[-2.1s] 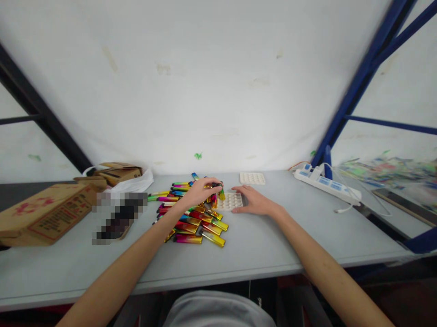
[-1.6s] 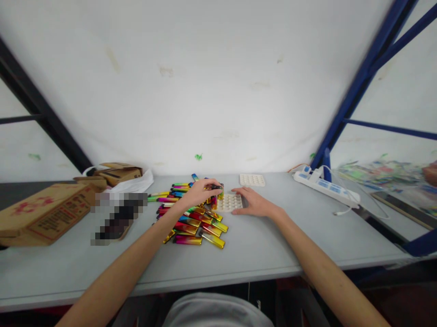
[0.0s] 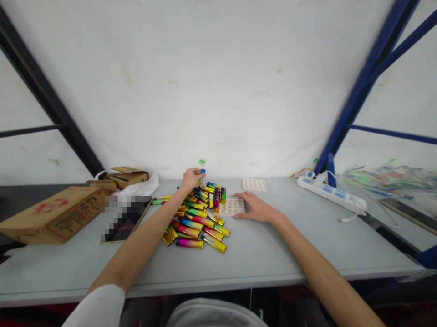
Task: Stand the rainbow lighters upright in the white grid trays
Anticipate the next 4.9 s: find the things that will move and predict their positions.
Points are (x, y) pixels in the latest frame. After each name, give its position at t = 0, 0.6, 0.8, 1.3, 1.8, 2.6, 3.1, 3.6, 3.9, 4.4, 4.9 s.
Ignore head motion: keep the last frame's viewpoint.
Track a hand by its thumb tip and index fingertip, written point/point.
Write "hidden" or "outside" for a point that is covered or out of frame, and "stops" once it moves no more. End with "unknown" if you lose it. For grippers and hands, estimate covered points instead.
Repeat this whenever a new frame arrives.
blue and gold lighter: (202, 175) (198, 188) (199, 192) (203, 193) (221, 188) (223, 198) stops
blue and gold lighter: (213, 185) (213, 185) (213, 185) (213, 185) (213, 185) (213, 185) (213, 185) (215, 187) (214, 181) (200, 188) (203, 192)
left hand: (208, 174)/(202, 174) (200, 181)/(202, 193) (201, 185)/(201, 196) (205, 187)/(205, 197) (224, 185)/(226, 183) (224, 199)/(225, 198) (210, 181)/(213, 177) (210, 186)/(211, 184) (210, 183)/(211, 179) (208, 176)/(208, 171) (208, 179)/(209, 183)

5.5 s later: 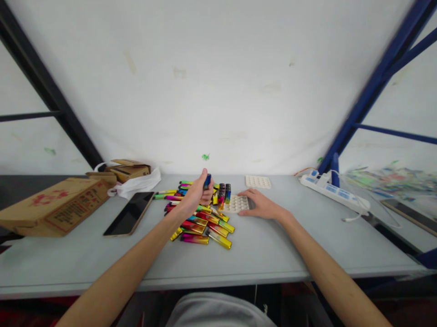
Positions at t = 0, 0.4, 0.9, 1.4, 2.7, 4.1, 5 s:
blue and gold lighter: (207, 183) (202, 184) (201, 185) (206, 182) (227, 197) stops
green and gold lighter: hidden hidden hidden hidden hidden (192, 169) (208, 186)
left hand: (209, 168)/(210, 188) (205, 174)/(202, 191) (206, 175)/(202, 191) (212, 174)/(209, 180) (229, 198)/(230, 194) (198, 169)/(195, 165) (211, 179)/(209, 191)

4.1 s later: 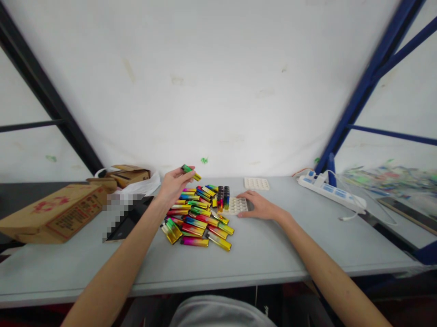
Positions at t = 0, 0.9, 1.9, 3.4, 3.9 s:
green and gold lighter: (191, 173) (207, 189) (226, 202) stops
silver and gold lighter: hidden hidden hidden (207, 186) (200, 179)
left hand: (197, 172)/(194, 169) (210, 182)/(208, 193) (227, 203)/(228, 200) (208, 189)/(209, 186) (206, 171)/(206, 175)

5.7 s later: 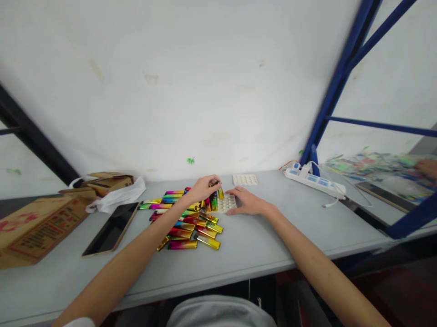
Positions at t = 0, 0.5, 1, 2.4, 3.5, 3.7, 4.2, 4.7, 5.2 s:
red and gold lighter: hidden hidden hidden (190, 184) (221, 187) (220, 192) stops
left hand: (224, 186)/(221, 186) (221, 189)/(222, 190) (202, 180)/(204, 179) (191, 174)/(197, 185) (224, 181)/(225, 182) (222, 186)/(223, 186) (222, 191)/(224, 191) (226, 193)/(226, 194) (191, 191)/(193, 187)

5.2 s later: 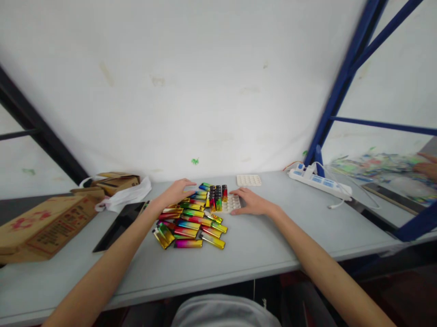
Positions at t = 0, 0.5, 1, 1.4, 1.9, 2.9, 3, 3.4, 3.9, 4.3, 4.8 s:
blue and gold lighter: hidden (193, 187) (199, 195) (199, 194) (200, 190) (224, 199) stops
green and gold lighter: (206, 187) (206, 187) (206, 187) (206, 187) (206, 187) (206, 187) (206, 187) (206, 187) (205, 187) (198, 187) (189, 184)
left hand: (195, 191)/(197, 187) (193, 183)/(192, 182) (206, 186)/(205, 193) (204, 193)/(199, 202) (208, 190)/(202, 196) (226, 196)/(226, 194) (226, 196)/(225, 195) (205, 183)/(209, 179) (203, 192)/(206, 189) (193, 188)/(194, 187) (195, 175)/(192, 177)

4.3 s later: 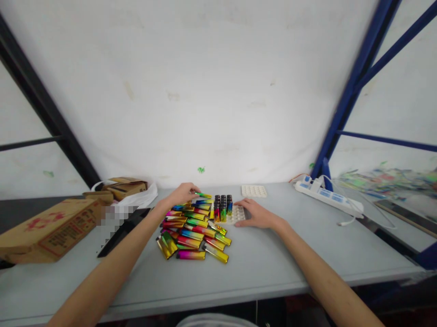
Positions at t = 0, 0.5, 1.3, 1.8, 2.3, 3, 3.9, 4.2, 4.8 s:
green and gold lighter: (203, 195) (196, 192) (206, 198) (225, 208) (229, 212) stops
silver and gold lighter: (215, 253) (215, 253) (215, 253) (215, 253) (215, 253) (216, 252) (197, 188) (203, 197) (204, 203)
left hand: (199, 196)/(200, 195) (202, 183)/(199, 185) (207, 190)/(210, 200) (229, 201)/(229, 200) (231, 209)/(231, 207) (215, 255)/(221, 251) (205, 181)/(202, 187) (212, 193)/(205, 203) (210, 198)/(203, 212)

